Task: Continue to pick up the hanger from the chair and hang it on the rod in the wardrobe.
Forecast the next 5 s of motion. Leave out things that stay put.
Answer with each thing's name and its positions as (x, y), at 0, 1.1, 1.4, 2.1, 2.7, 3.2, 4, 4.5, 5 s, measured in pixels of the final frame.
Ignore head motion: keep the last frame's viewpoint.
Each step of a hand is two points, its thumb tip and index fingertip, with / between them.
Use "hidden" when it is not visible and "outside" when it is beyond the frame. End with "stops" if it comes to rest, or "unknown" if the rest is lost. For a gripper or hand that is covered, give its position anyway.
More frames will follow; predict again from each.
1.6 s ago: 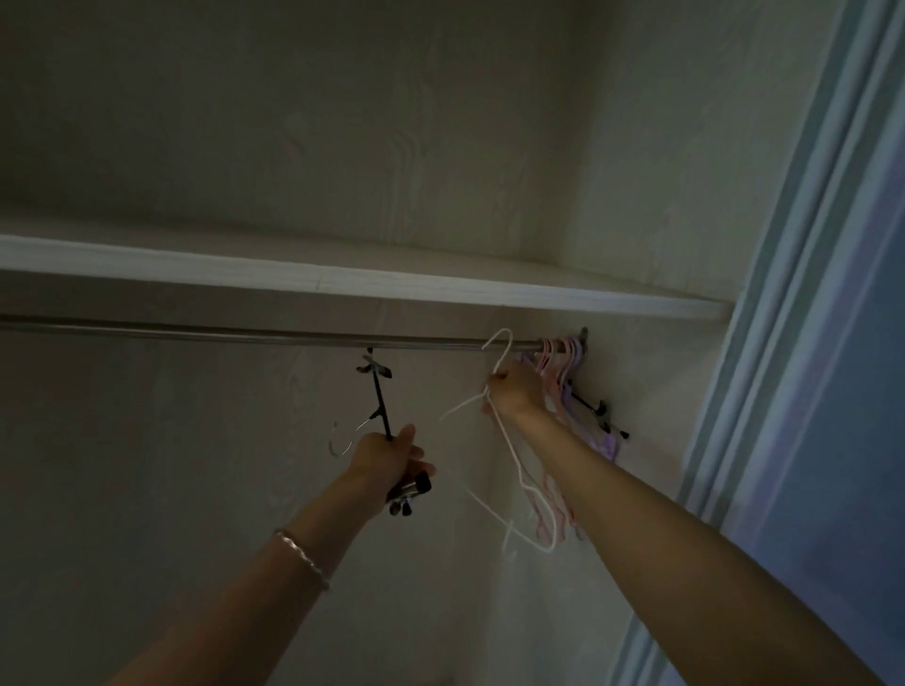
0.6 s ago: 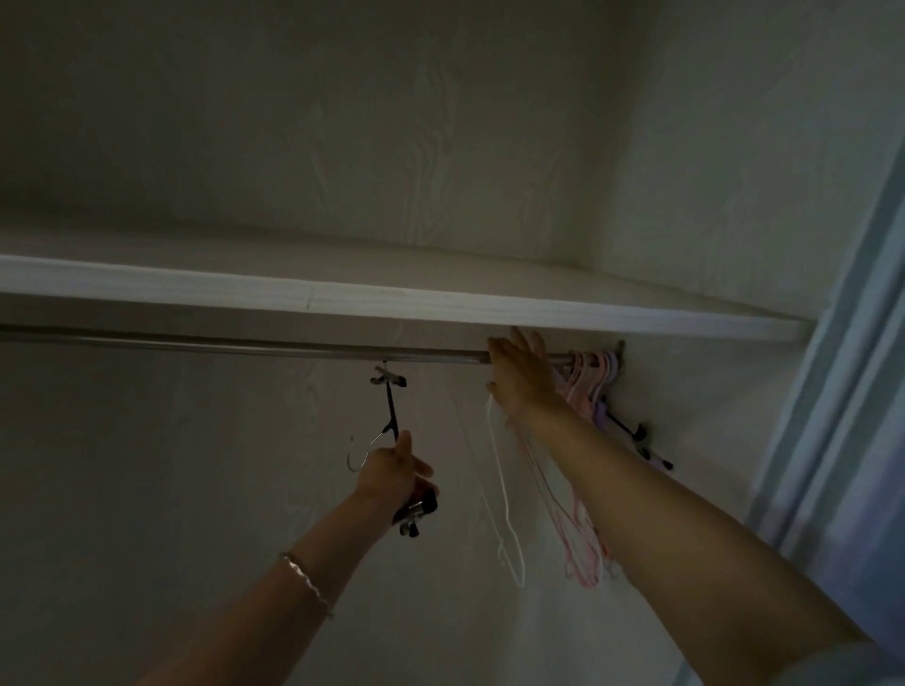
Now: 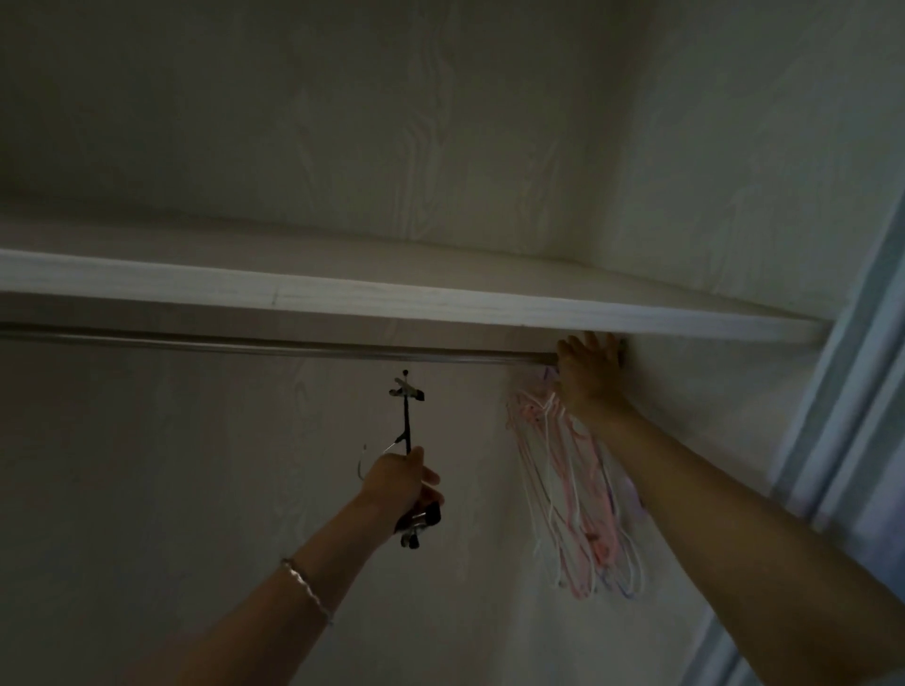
white wire hanger: (544, 481) (559, 461) hidden hidden hidden hidden hidden hidden hidden
black clip hanger: (409, 447) (483, 482) (534, 425) (520, 415) (543, 412) (548, 421) (524, 454) hidden hidden
left hand: (415, 448)/(436, 488) (485, 470)/(482, 500) (440, 430)/(448, 444) (405, 443)/(403, 450) (428, 439)/(429, 448) (446, 432)/(446, 439) outside outside outside
right hand: (558, 377)/(563, 356) (486, 394)/(480, 427) (531, 347)/(518, 375) (529, 353)/(533, 364) (555, 373)/(562, 338) (507, 380)/(528, 327) outside outside outside

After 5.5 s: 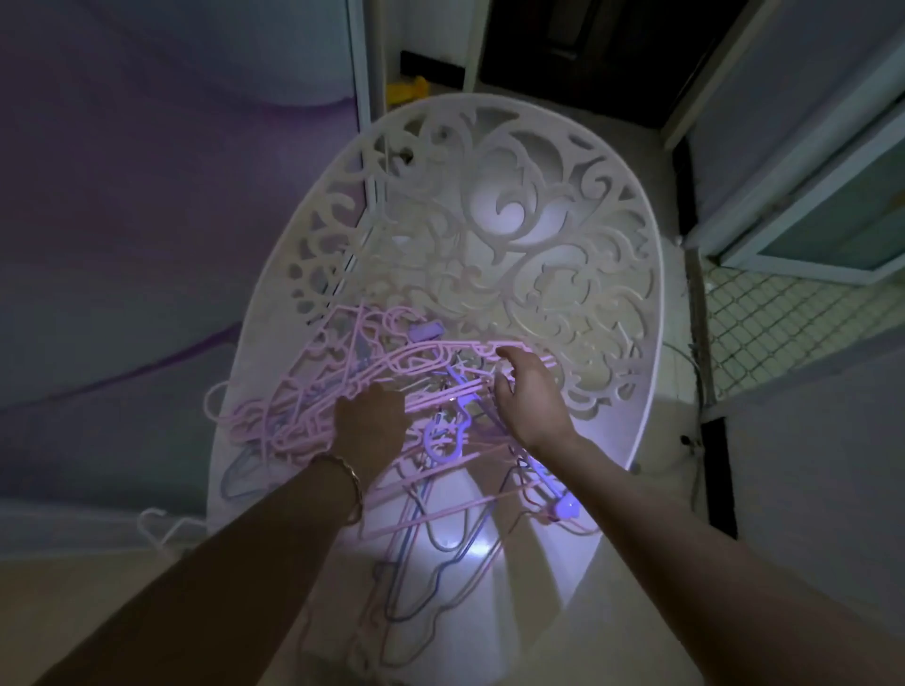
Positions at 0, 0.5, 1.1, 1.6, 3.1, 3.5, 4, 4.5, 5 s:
purple plastic clip hanger: (474, 399) (470, 390) (490, 399) (489, 415) (504, 436) (510, 441) (516, 452) (534, 448) (527, 427)
left hand: (401, 412)/(399, 402) (403, 429)/(389, 431) (396, 394)/(396, 402) (389, 409)/(386, 409) (387, 391)/(430, 364) (331, 429)/(357, 423) (286, 436)/(318, 423) (314, 386)/(340, 393) (276, 427)/(309, 422)
right hand: (503, 378)/(499, 353) (485, 396)/(479, 368) (477, 466)/(475, 413) (479, 442)/(471, 432) (507, 506)/(486, 469) (520, 514)/(494, 472) (516, 476)/(498, 457) (515, 432)/(504, 436) (499, 398)/(507, 404)

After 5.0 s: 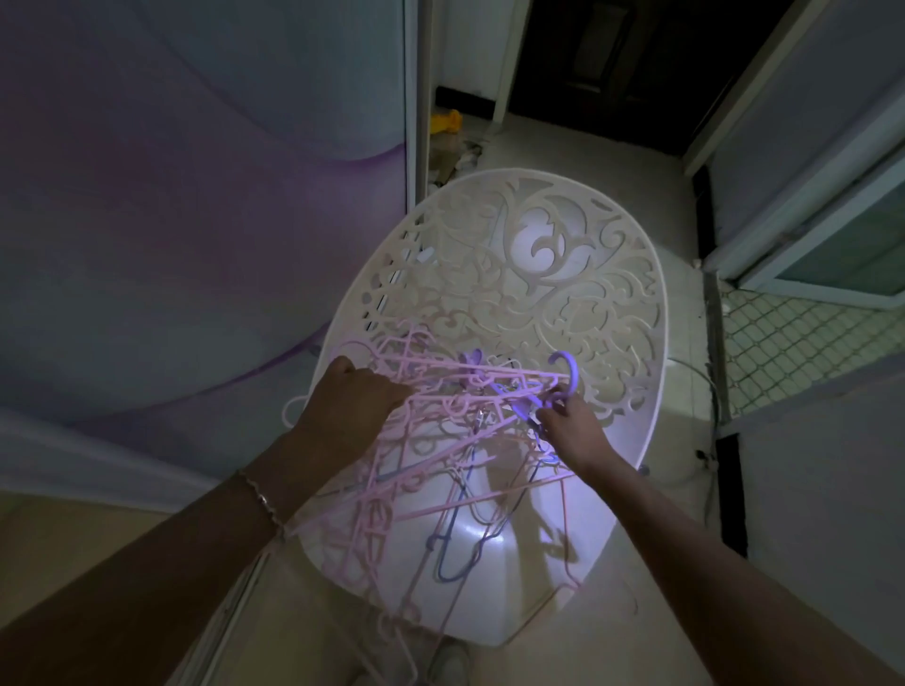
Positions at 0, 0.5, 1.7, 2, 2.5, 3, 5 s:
purple plastic clip hanger: (554, 430) (554, 428) (575, 498) (566, 493) (586, 493) (592, 479) (567, 505)
left hand: (365, 421)/(389, 418) (396, 395)/(408, 400) (398, 428)/(404, 425) (389, 432)/(392, 427) (324, 369)/(327, 365) (374, 392)/(371, 406) (337, 383)/(339, 388)
right hand: (534, 405)/(539, 410) (539, 398)/(534, 379) (553, 487)/(548, 501) (545, 491)/(543, 506) (571, 490)/(572, 502) (561, 489)/(566, 496) (533, 496)/(530, 501)

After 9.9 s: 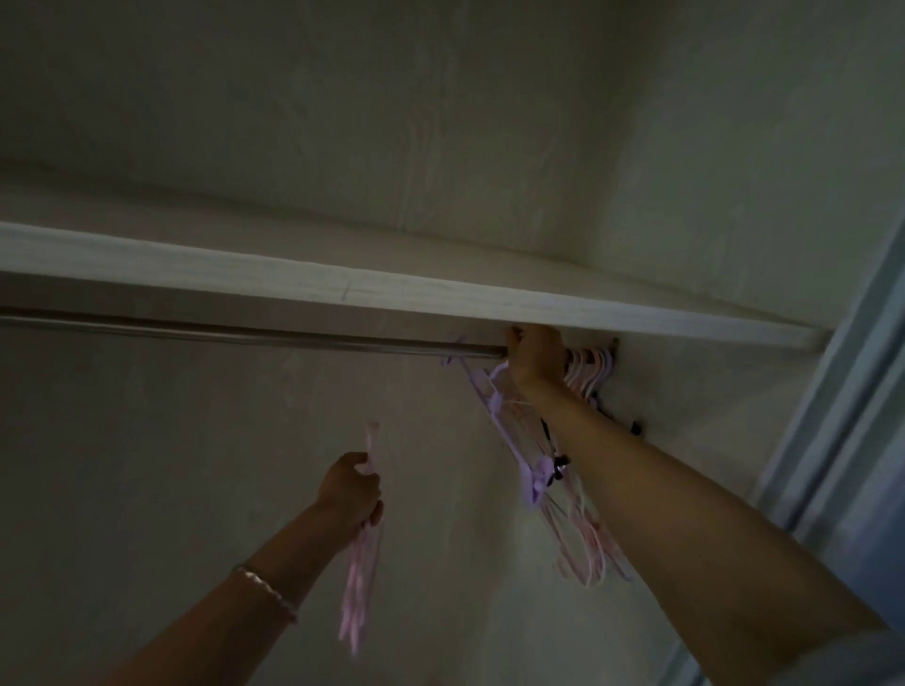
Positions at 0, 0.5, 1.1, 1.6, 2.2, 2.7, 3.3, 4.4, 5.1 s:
purple plastic clip hanger: (499, 416) (537, 422) (569, 414) (588, 428) (588, 428) (588, 428) (588, 428) (588, 428) hidden
pink plastic hanger: (363, 559) (392, 540) (421, 514) (451, 526) (467, 497) (513, 442) (501, 447) (553, 455) (553, 455)
pink plastic hanger: (353, 559) (375, 540) (402, 521) (423, 530) (376, 559) (358, 517) (385, 506) (429, 510) (467, 445)
left hand: (364, 482)/(370, 465) (401, 465)/(401, 448) (430, 442)/(429, 426) (445, 440)/(432, 421) (371, 462)/(379, 444) (364, 427)/(372, 412) (394, 423)/(401, 409) (439, 421)/(443, 407) (381, 400)/(386, 399)
right hand: (515, 329)/(515, 347) (479, 354)/(492, 330) (541, 367)/(549, 330) (450, 396)/(470, 412) (449, 389)/(453, 422) (510, 337)/(494, 343) (500, 364)/(499, 349) (433, 363)/(441, 350) (483, 340)/(471, 347)

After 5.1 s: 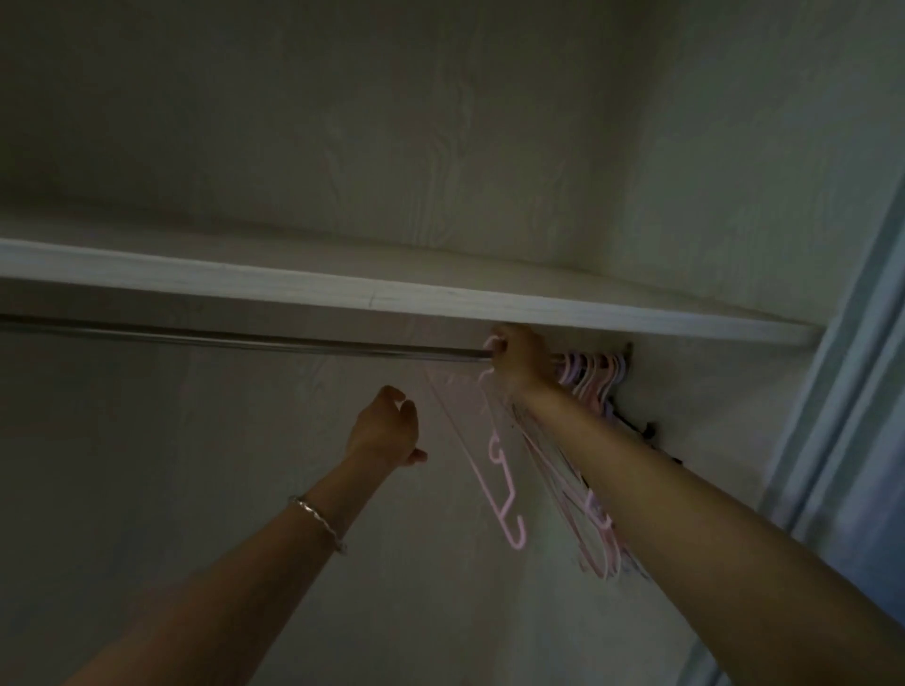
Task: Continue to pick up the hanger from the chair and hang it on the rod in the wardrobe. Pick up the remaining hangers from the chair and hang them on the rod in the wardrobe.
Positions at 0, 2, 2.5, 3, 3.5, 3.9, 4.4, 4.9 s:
pink plastic hanger: (486, 446) (566, 446) (566, 446) hidden hidden hidden hidden hidden
left hand: (406, 403)/(410, 402) (543, 468)/(540, 476) outside outside outside outside outside outside
right hand: (500, 347)/(489, 354) (556, 492)/(590, 424) outside outside outside outside outside outside

